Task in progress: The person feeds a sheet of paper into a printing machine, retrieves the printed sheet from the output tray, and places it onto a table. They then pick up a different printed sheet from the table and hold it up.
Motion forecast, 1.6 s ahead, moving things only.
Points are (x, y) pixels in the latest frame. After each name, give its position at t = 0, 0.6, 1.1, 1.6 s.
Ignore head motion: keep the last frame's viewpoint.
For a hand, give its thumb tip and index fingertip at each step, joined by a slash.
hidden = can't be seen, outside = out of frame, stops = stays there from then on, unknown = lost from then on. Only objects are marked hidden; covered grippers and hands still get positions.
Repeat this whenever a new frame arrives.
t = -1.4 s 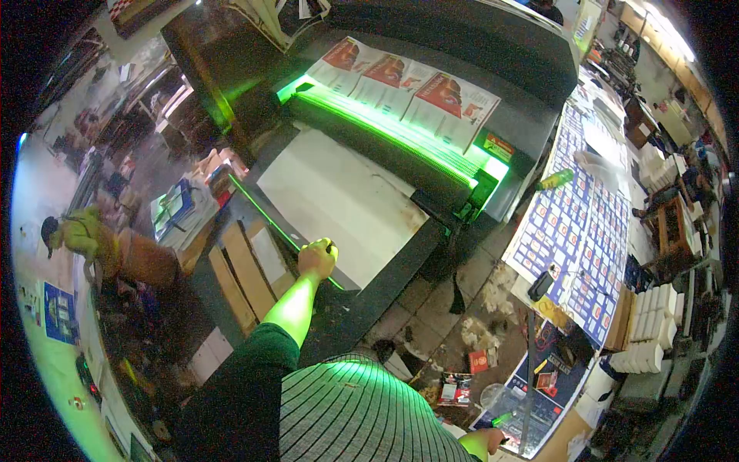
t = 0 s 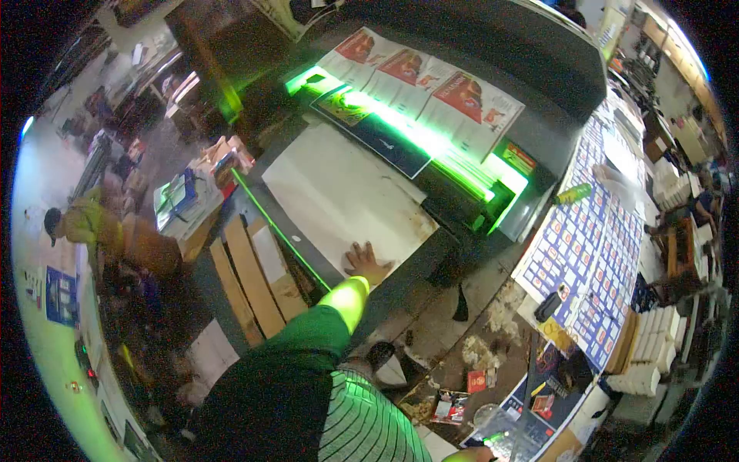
dark blue printed sheet with gold emblem: (369, 131) (374, 141) (327, 162) outside
left hand: (395, 262)/(369, 241) (357, 166)/(372, 176) (312, 212)/(312, 198) (321, 440)/(337, 427)
right hand: outside (508, 425)/(503, 436) (498, 449)/(488, 446) outside

